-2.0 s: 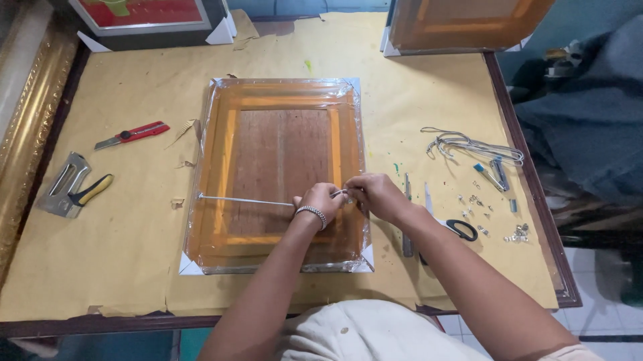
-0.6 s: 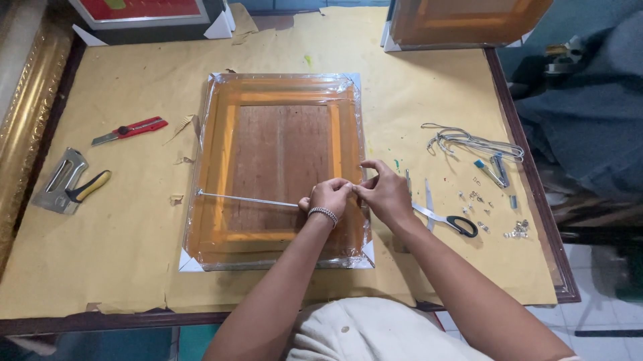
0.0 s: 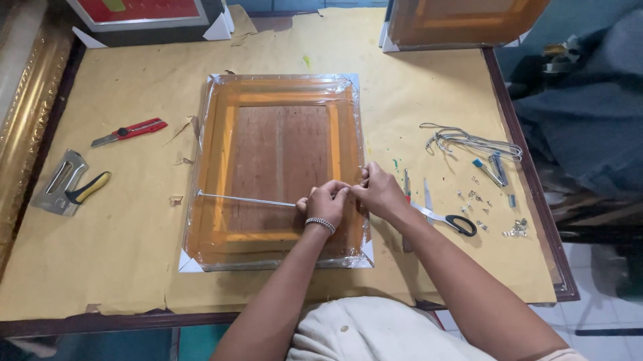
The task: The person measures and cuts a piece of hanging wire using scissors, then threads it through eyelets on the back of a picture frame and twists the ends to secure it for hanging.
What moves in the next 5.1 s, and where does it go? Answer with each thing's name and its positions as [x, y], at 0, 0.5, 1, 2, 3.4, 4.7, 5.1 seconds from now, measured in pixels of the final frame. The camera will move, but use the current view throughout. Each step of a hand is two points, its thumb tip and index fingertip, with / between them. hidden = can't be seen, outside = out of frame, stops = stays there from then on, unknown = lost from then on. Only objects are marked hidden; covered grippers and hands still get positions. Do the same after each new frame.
white hanging cord: [275, 203] [275, 201] [275, 199] [276, 197] [275, 192] stops
left hand: [347, 189]/[350, 186] [354, 194]/[355, 188] [354, 186]/[351, 184] [342, 201]/[342, 197] [342, 194]/[342, 194] [345, 192]/[348, 185] [348, 192]/[342, 185]
right hand: [357, 191]/[365, 182] [354, 187]/[364, 179] [357, 194]/[352, 186] [359, 191]/[353, 186] [350, 194]/[352, 197] [351, 195]/[354, 189] [352, 196]/[351, 184]

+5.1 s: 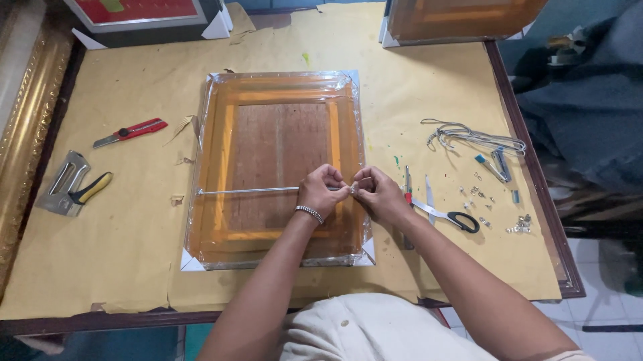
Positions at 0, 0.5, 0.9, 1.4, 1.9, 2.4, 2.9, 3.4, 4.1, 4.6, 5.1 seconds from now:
right hand: [353, 194]/[352, 182] [353, 190]/[354, 181] [352, 187]/[360, 176] [357, 190]/[363, 176] [356, 185]/[361, 185] [359, 190]/[357, 181] [360, 186]/[359, 180] [357, 181]/[353, 177] [352, 184]/[361, 182] [357, 183]/[356, 182] [352, 178]/[359, 180]

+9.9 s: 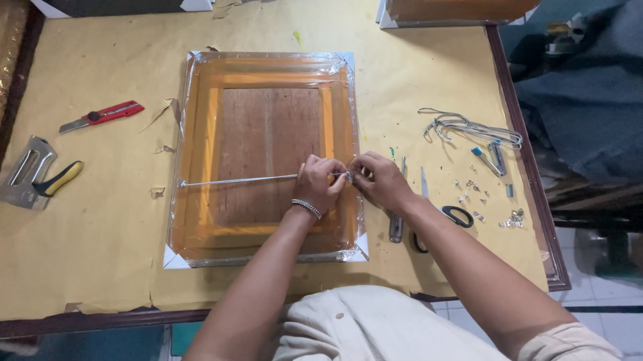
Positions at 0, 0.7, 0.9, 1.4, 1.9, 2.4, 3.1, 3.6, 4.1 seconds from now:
left hand: [344, 178]/[341, 175] [344, 178]/[342, 174] [344, 176]/[341, 174] [342, 179]/[344, 174] [345, 180]/[341, 175] [343, 185]/[341, 179] [346, 179]/[343, 171] [343, 179]/[332, 164] [342, 178]/[331, 163]
right hand: [353, 175]/[351, 171] [352, 173]/[353, 172] [349, 174]/[353, 170] [354, 176]/[362, 170] [352, 175]/[365, 166] [354, 180]/[363, 166] [353, 177]/[364, 162] [357, 178]/[364, 168] [353, 179]/[361, 173]

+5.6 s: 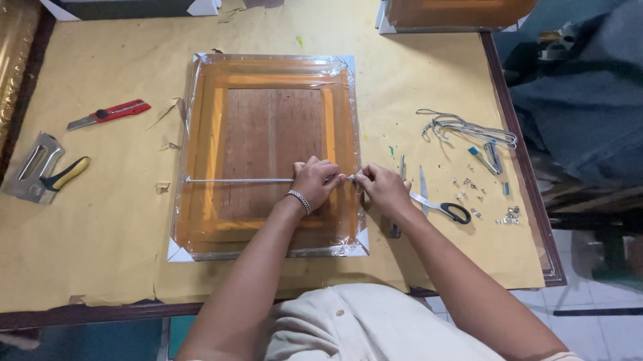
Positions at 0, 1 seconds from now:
white hanging cord: [269, 179] [271, 208]
left hand: [343, 178]/[336, 181] [310, 267]/[293, 205]
right hand: [360, 176]/[360, 183] [360, 190]/[358, 183]

